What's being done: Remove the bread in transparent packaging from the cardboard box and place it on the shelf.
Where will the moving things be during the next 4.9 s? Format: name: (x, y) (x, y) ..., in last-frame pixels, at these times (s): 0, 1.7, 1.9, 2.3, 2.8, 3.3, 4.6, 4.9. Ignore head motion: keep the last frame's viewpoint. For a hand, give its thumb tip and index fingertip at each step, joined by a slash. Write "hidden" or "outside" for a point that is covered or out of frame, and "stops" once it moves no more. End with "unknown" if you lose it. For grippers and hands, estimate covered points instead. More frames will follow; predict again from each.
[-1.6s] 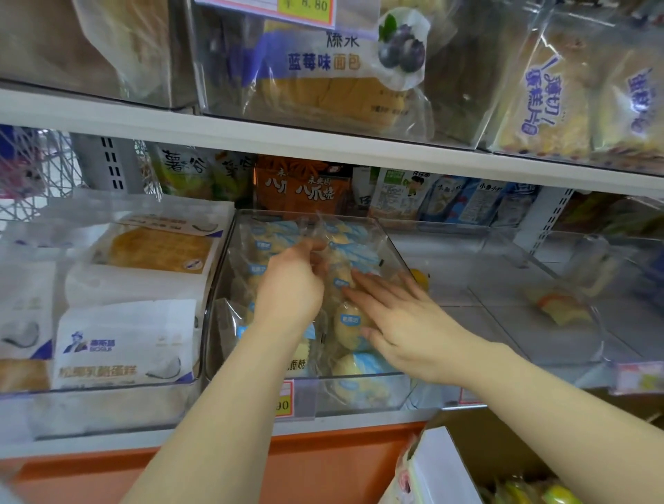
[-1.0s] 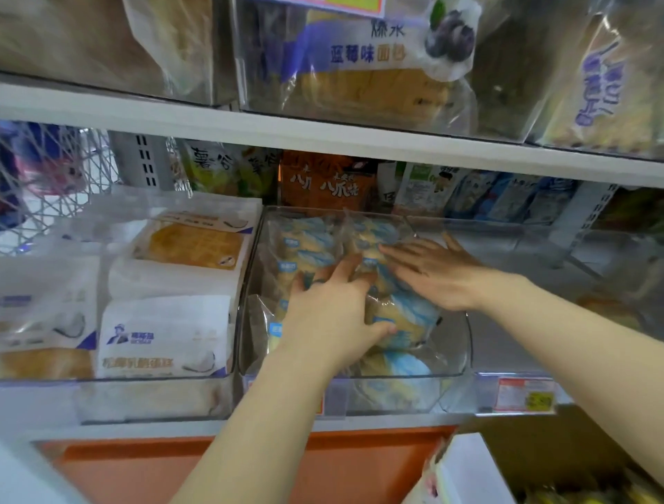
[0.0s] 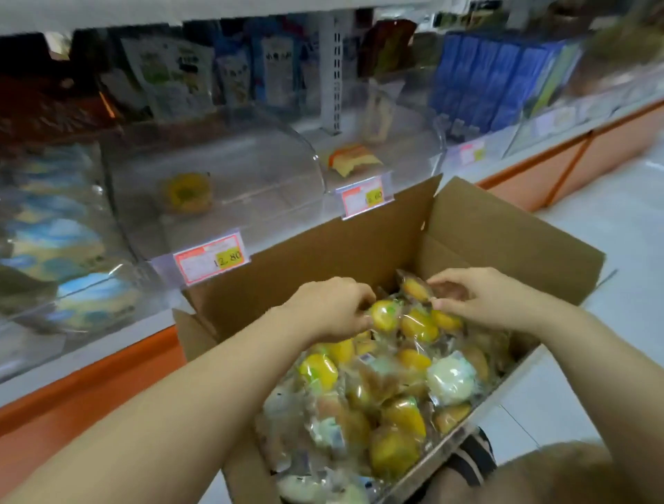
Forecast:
pale bun in clear and blue wrapper: (452, 378) (269, 366) (273, 363) (274, 347) (54, 277) outside outside outside
pale bun in clear and blue wrapper: hidden outside outside (316, 377) (167, 299) outside outside (10, 277)
left hand: (376, 315)/(376, 293) (263, 369)/(279, 330) (267, 365)/(281, 327) (272, 362)/(286, 312) (155, 292)/(103, 202) outside outside outside

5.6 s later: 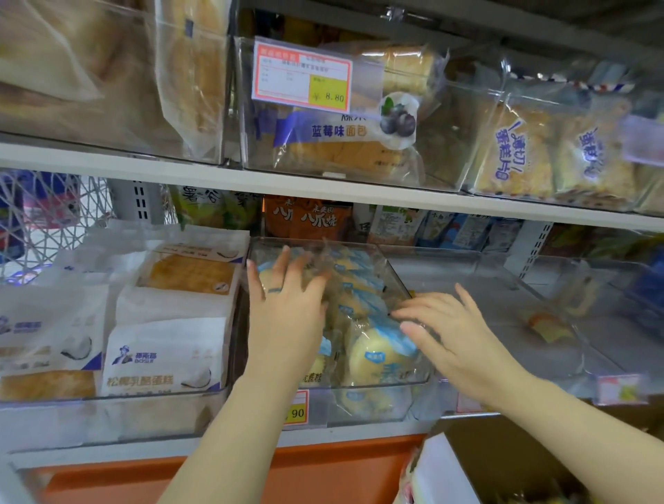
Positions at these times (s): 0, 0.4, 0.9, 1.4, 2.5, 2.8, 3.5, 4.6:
pale bun in clear and blue wrapper: (282, 272) (290, 285) (290, 285) (290, 285) (290, 285) (290, 283) (387, 275) (362, 291)
left hand: (313, 314)/(318, 279) (400, 367)/(391, 341) (386, 392)/(392, 334) (386, 389)/(384, 336) (296, 352)/(281, 314) (294, 363)/(278, 314) (289, 376)/(281, 327) (289, 354)/(282, 303)
right hand: (402, 317)/(387, 311) (393, 318)/(380, 312) (390, 302)/(384, 304) (389, 291)/(376, 293) (324, 309)/(315, 252) (294, 313)/(287, 243) (361, 319)/(383, 236) (280, 260)/(282, 237)

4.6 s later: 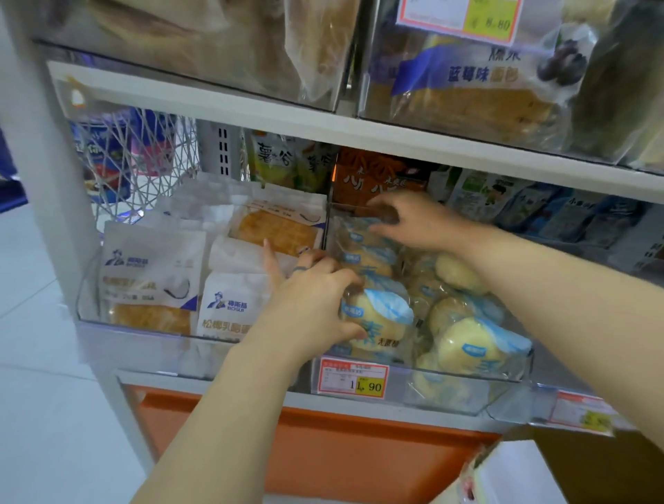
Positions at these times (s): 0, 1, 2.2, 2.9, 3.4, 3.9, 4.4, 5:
pale bun in clear and blue wrapper: (462, 272) (462, 272) (462, 272) (465, 267) (468, 263) (482, 258) (412, 317) (367, 324)
left hand: (371, 326)/(365, 273) (372, 324)/(366, 272) (360, 330)/(355, 281) (360, 331)/(354, 280) (357, 327)/(353, 274) (359, 324)/(352, 270) (356, 271)/(356, 280) (326, 266)/(362, 272)
right hand: (365, 228)/(366, 204) (369, 250)/(359, 211) (371, 253)/(362, 225) (382, 267)/(387, 255) (451, 268)/(448, 227) (476, 288)/(482, 221) (433, 357)/(408, 298) (422, 337)/(364, 314)

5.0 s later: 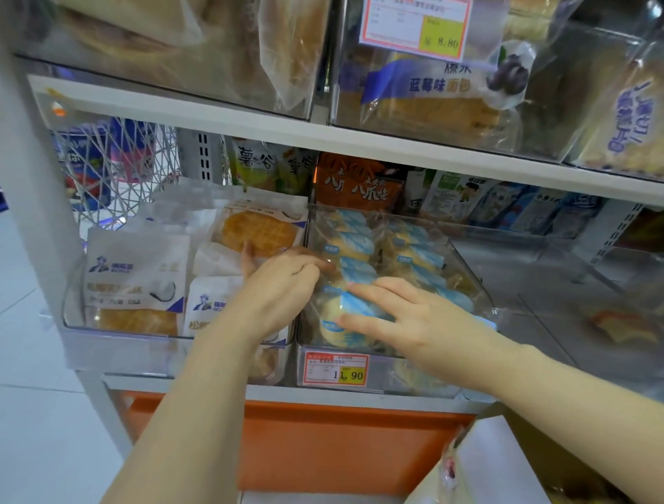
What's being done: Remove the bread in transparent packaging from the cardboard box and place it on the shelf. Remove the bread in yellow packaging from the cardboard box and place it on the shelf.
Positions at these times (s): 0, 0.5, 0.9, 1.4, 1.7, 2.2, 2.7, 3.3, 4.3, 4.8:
left hand: (307, 263)/(341, 268) (329, 273)/(341, 260) (413, 296)/(394, 279) (635, 416)/(615, 403) outside/(643, 490) outside/(574, 503) outside outside outside outside
right hand: (400, 326)/(344, 307) (403, 318)/(385, 277) (426, 332)/(423, 299) outside/(629, 450) outside/(663, 503) outside/(592, 483) outside/(599, 501) outside outside outside

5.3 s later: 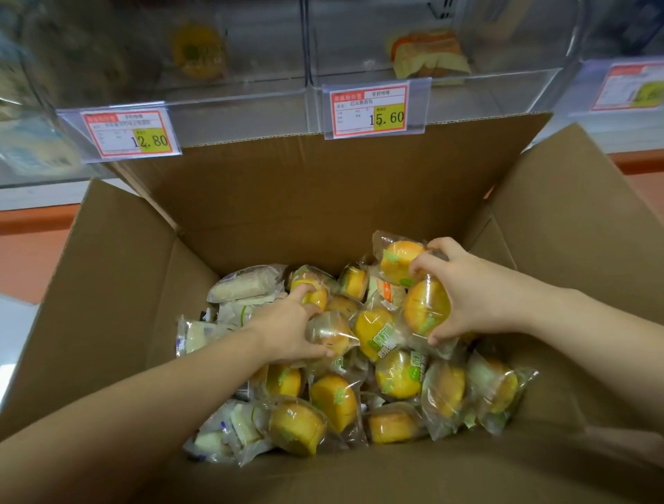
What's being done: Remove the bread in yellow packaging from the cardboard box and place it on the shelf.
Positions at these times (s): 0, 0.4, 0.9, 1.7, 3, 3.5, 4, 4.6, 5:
pair of wrapped yellow cakes: (415, 285) (414, 290) (415, 262) outside (240, 39) (231, 64) stops
yellow cake in clear wrapper: (309, 291) (308, 284) (303, 258) outside hidden (175, 79) (175, 79) (175, 79) (152, 46)
yellow cake in clear wrapper: (334, 335) (324, 319) (322, 307) outside (232, 91) (238, 94) stops
yellow cake in clear wrapper: hidden (248, 371) (255, 359) outside hidden (109, 86) stops
yellow cake with green label: (198, 51) (198, 51) (198, 51) (198, 51) (198, 51) (198, 51) (180, 28) outside outside
left hand: (335, 351)/(322, 305) (322, 313)/(317, 291) (308, 292)/(300, 285) outside (146, 46)/(174, 24) outside outside outside outside
right hand: (426, 347)/(404, 272) (424, 348)/(401, 276) (417, 326)/(401, 242) outside (233, 56)/(224, 48) (149, 8)/outside (192, 36)/(199, 2) outside (138, 26)/(147, 21)

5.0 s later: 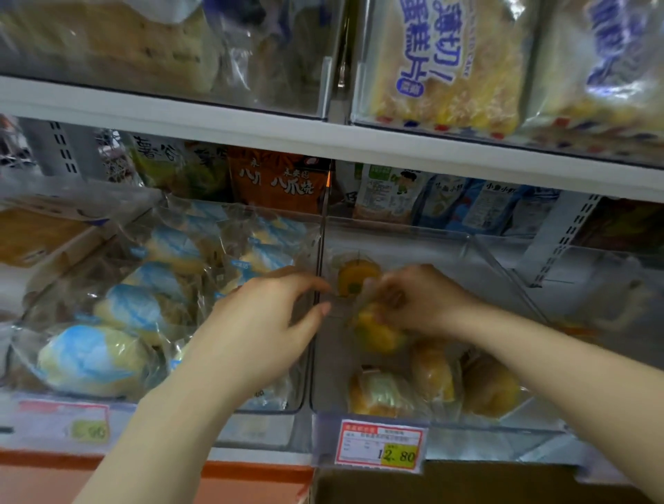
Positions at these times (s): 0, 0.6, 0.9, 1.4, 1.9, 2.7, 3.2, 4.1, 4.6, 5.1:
yellow cake in clear wrapper: (378, 327) (438, 291) (447, 288) (360, 304) (359, 298) stops
yellow cake in clear wrapper: (434, 372) (434, 372) (434, 372) (434, 372) (434, 372) (436, 338) (360, 329) stops
yellow cake in clear wrapper: (382, 395) (382, 395) (382, 395) (382, 395) (382, 395) (382, 395) (382, 395) (391, 362) (401, 357) (362, 360)
left hand: (331, 299)/(336, 280) (431, 298)/(413, 263) (406, 291)/(390, 279) (332, 294)/(322, 285) (332, 295)/(322, 283) (337, 302)/(324, 277) stops
right hand: (370, 311)/(370, 301) (507, 281)/(466, 260) (432, 302)/(428, 269) (366, 294)/(364, 267) (375, 317)/(372, 292) (437, 298)/(429, 292) (376, 297)/(380, 299) (390, 315)/(395, 332) (401, 347)/(377, 302) (367, 360)/(353, 314)

